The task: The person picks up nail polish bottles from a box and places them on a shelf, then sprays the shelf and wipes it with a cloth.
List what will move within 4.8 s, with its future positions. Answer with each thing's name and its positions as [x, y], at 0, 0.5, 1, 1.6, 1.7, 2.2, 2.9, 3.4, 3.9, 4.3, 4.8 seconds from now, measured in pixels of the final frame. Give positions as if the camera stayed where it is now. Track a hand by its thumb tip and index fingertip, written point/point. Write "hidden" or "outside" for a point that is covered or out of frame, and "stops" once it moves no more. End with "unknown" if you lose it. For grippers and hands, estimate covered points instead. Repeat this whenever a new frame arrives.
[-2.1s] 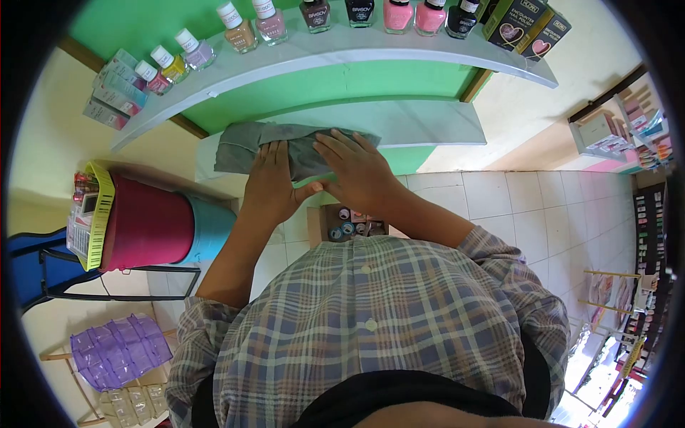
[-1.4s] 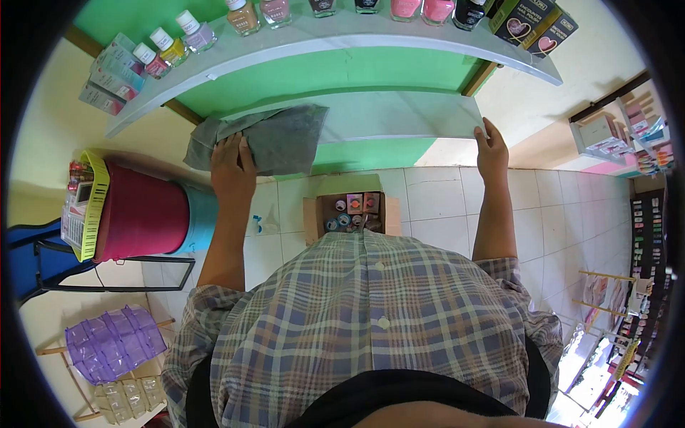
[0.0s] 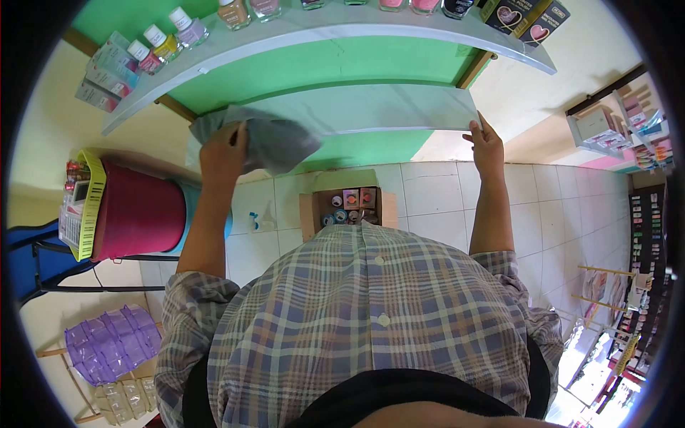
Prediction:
gray cloth: [257, 139] [345, 124] [337, 118] [334, 118] [341, 122] [328, 121] [395, 110] [272, 125] [215, 138] [207, 145] [174, 158]
left hand: [251, 126]/[246, 126] [346, 107]/[338, 102] [337, 108]/[333, 104] [346, 116]/[342, 114] [348, 118]/[344, 115] [312, 122]/[312, 117] [413, 126]/[407, 103] [273, 124]/[259, 106] [203, 139]/[196, 137] [183, 155]/[182, 153] [155, 172]/[167, 153]

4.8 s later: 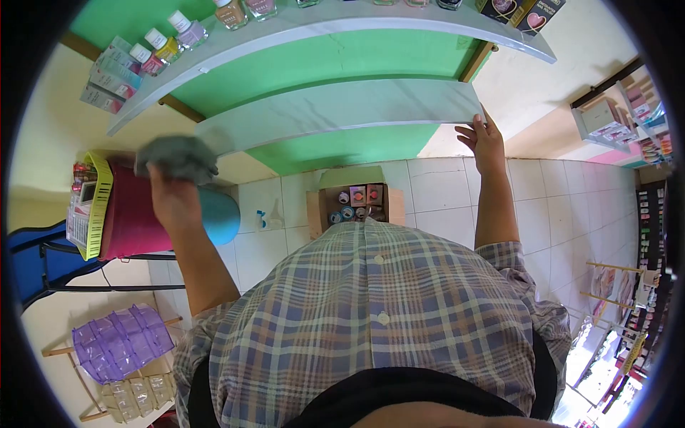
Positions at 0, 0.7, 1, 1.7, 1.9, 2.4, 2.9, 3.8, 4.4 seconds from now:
gray cloth: [178, 158] [285, 106] [335, 101] [427, 100] [416, 107] [270, 127] [338, 114] [428, 105] [355, 105]
left hand: [159, 172]/[170, 154] [313, 113]/[305, 90] [367, 109]/[362, 84] [452, 122]/[467, 107] [442, 123]/[458, 108] [278, 141]/[284, 125] [350, 126]/[364, 112] [465, 122]/[474, 102] [393, 125]/[387, 96]
right hand: [477, 113]/[475, 105] [475, 114]/[474, 105] [472, 117]/[471, 106] [456, 127]/[457, 127] [465, 124]/[463, 123] [477, 126]/[478, 122] [507, 132]/[471, 125] [477, 126]/[473, 126] [449, 118]/[454, 103]

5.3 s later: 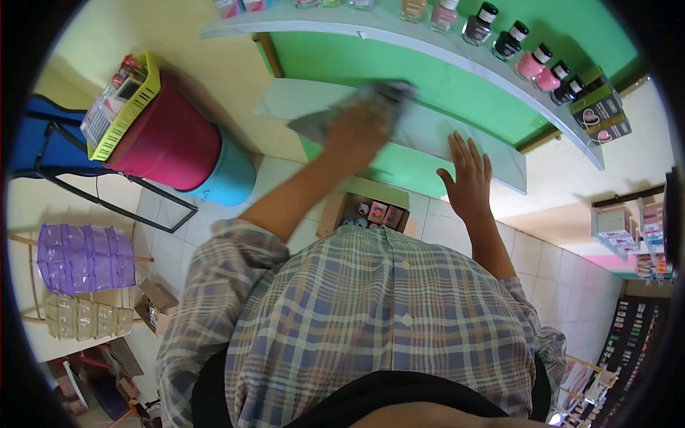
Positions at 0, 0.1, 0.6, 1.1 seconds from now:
gray cloth: [355, 110] [380, 121] [276, 94] [301, 109]
left hand: [376, 128]/[374, 112] [399, 139]/[402, 121] [284, 99]/[279, 86] [319, 115]/[323, 99]
right hand: [440, 171]/[452, 137] [445, 172]/[454, 140] [516, 177]/[529, 173] [520, 182]/[528, 184]

